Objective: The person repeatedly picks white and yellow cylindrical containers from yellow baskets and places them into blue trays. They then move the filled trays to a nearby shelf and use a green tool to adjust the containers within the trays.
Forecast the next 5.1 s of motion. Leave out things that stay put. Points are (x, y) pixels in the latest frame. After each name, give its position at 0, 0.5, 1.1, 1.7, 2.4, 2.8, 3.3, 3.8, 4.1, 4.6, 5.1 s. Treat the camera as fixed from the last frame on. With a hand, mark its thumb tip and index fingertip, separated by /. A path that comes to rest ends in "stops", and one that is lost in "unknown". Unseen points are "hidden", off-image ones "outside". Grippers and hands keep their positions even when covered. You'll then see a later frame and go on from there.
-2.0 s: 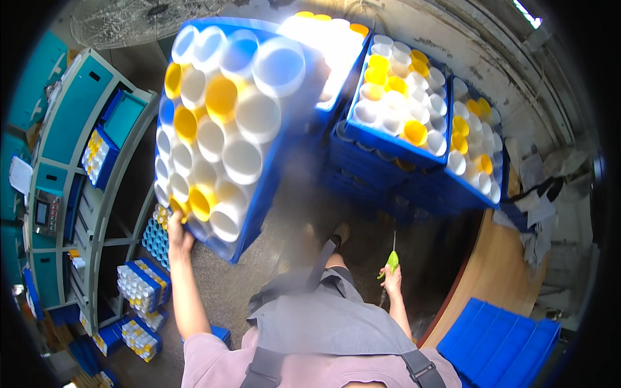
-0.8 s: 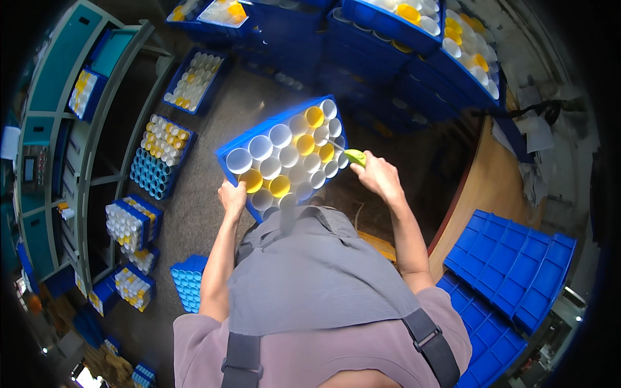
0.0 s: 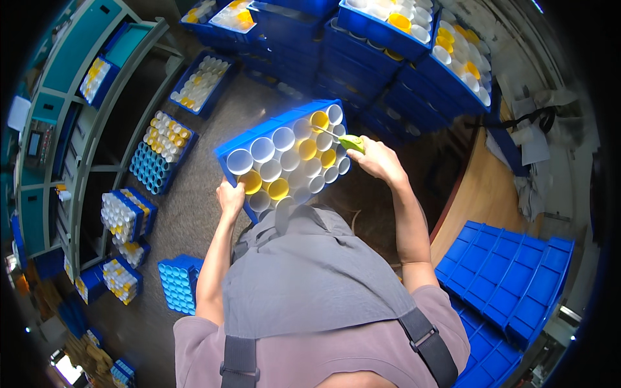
blue tray full of white and yellow cups: (286, 158) (274, 163) (259, 160) (251, 157) (254, 152) (259, 156) (259, 158) (257, 158) (255, 162) (246, 167) (244, 170)
green air blow gun: (351, 144) (289, 158) (268, 179) (291, 165) (337, 129) (348, 147) (336, 171) (318, 191) (311, 199) (291, 206) (265, 196)
left hand: (240, 182)/(233, 173) (239, 179)/(225, 169) (230, 176)/(229, 180) (221, 181)/(220, 189) (217, 191)/(217, 199) (218, 196)/(218, 202) (222, 192)/(223, 203) (227, 183)/(225, 192) (225, 182)/(224, 187) (221, 190)/(221, 195) (224, 196)/(225, 203)
right hand: (349, 151)/(359, 148) (301, 169)/(309, 161) (290, 184)/(290, 170) (304, 174)/(316, 168) (339, 137)/(350, 134) (350, 153)/(359, 152) (339, 178)/(350, 173) (321, 197)/(332, 190) (315, 205)/(325, 196) (299, 208)/(307, 197) (281, 197)/(286, 184)

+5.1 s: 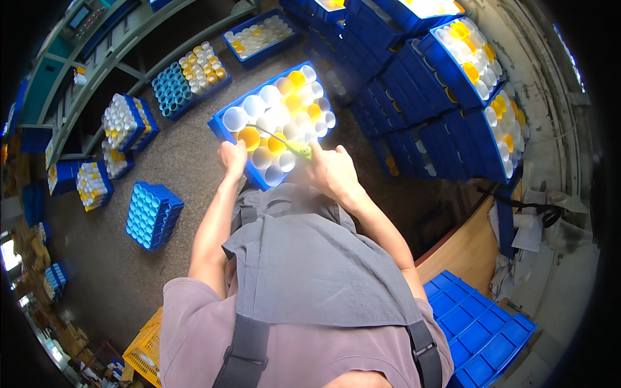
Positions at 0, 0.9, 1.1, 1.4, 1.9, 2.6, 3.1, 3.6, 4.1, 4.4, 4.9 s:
blue tray full of white and yellow cups: (275, 124) (294, 115) (289, 110) (285, 100) (256, 48) outside outside stops
green air blow gun: (299, 149) (411, 178) (451, 218) (470, 261) hidden hidden hidden hidden hidden hidden hidden
left hand: (240, 141)/(237, 148) (234, 139)/(234, 138) (232, 138)/(231, 137) (226, 130)/(225, 133) (218, 76)/(216, 81) (173, 76)/(176, 85) (246, 148)/(248, 158) (170, 172)/(177, 173) (148, 176)/(155, 177) (142, 144)/(148, 146) (139, 133)/(142, 135)
right hand: (303, 163)/(313, 154) (401, 187)/(411, 186) (441, 225)/(445, 227) (462, 186)/(472, 187) (323, 49)/(339, 53) outside outside (190, 73)/(199, 70) (115, 35)/(117, 32) (97, 30)/(98, 25) (101, 30)/(103, 28)

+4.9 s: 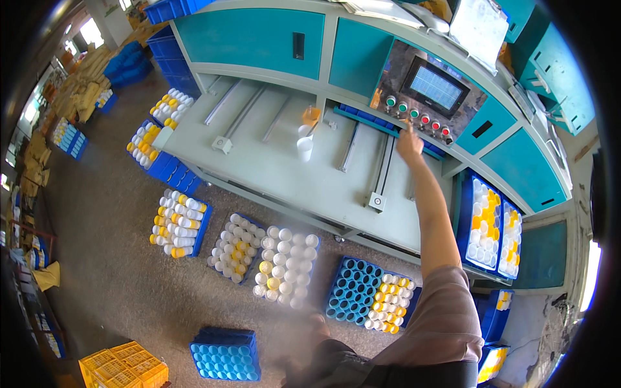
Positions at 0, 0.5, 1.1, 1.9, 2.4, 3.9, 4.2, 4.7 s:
left hand: (307, 350)/(306, 350) (283, 381)/(280, 378) unknown
right hand: (401, 141)/(403, 135) (340, 339)/(340, 338) (291, 355)/(293, 352) (213, 387)/(215, 382) unknown

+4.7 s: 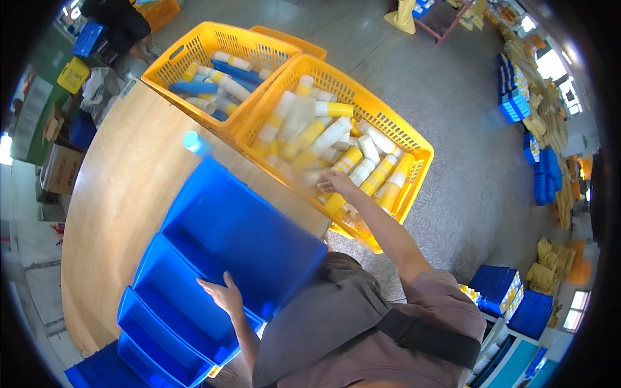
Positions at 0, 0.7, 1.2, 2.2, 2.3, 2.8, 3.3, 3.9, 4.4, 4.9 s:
long stack of mostly white cups: hidden (315, 141) (239, 272) (223, 281) (220, 287) (212, 289) (231, 272) (224, 286) (227, 294) (245, 289)
yellow plastic cup: hidden hidden (226, 214) (209, 177) stops
white plastic cup: hidden hidden hidden hidden (191, 234) (183, 214) stops
left hand: (222, 275)/(198, 279) (241, 256)/(223, 251) (210, 248)/(226, 231) (186, 274)/(209, 255) (185, 278)/(208, 259) (194, 290)/(218, 274) (217, 274)/(241, 268) (206, 296)/(234, 279) (210, 303)/(236, 286) (229, 299)/(250, 281)
right hand: (319, 172)/(315, 176) (306, 168)/(314, 153) (230, 198)/(224, 204) (196, 224)/(199, 243) (196, 222)/(194, 241) (199, 238)/(202, 254) (216, 232)/(215, 242) (209, 242)/(212, 251) (216, 245)/(215, 263) (232, 246)/(234, 247)

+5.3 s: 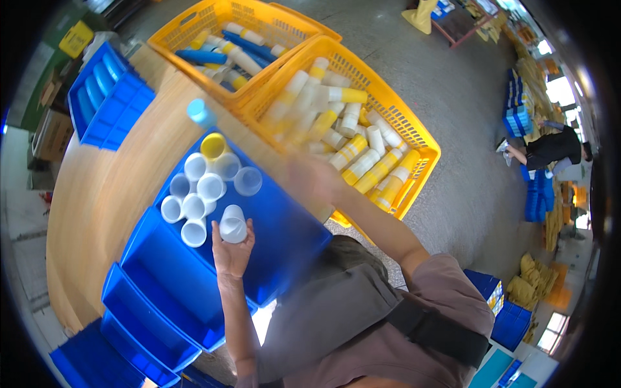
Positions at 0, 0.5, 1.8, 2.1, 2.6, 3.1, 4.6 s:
stack of yellow and white cups: hidden hidden (266, 265) (257, 289) (249, 277) (258, 256) hidden
yellow plastic cup: hidden hidden (275, 239) (259, 264) (213, 244) stops
left hand: (214, 223)/(240, 217) (275, 217)/(272, 210) (230, 270)/(260, 256) (248, 309)/(268, 294) (263, 323)/(232, 294) (245, 284)/(245, 275) (253, 240)/(246, 232)
right hand: (302, 158)/(292, 161) (300, 110)/(311, 108) (287, 248)/(269, 236) (256, 256)/(244, 262) (239, 254)/(235, 266) (255, 222)/(247, 229) (332, 147)/(342, 141)

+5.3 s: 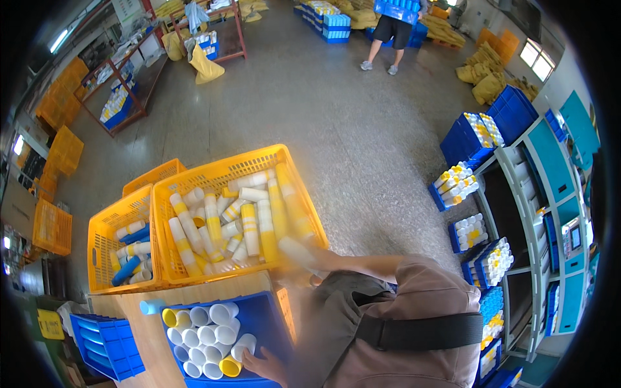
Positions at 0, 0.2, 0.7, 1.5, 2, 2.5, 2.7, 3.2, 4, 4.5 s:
stack of white cups: (299, 254) (295, 253) (299, 246) (295, 246) (295, 245) (294, 244) (295, 243) (298, 240) (258, 321) (278, 372)
left hand: (260, 350)/(244, 349) (263, 349)/(247, 350) (252, 346)/(247, 346) (245, 342)/(228, 346) (246, 343)/(237, 343) (263, 328)/(261, 327) (265, 328)/(264, 326) (261, 325)/(259, 324) (292, 341)/(256, 335) (282, 385)/(272, 379)
right hand: (300, 263)/(299, 244) (296, 264)/(295, 243) (308, 259)/(303, 233) (306, 261)/(303, 234) (305, 262)/(302, 233) (305, 260)/(304, 233) (305, 258)/(303, 232) (306, 254)/(303, 230) (278, 327)/(255, 293) (271, 318)/(244, 312)

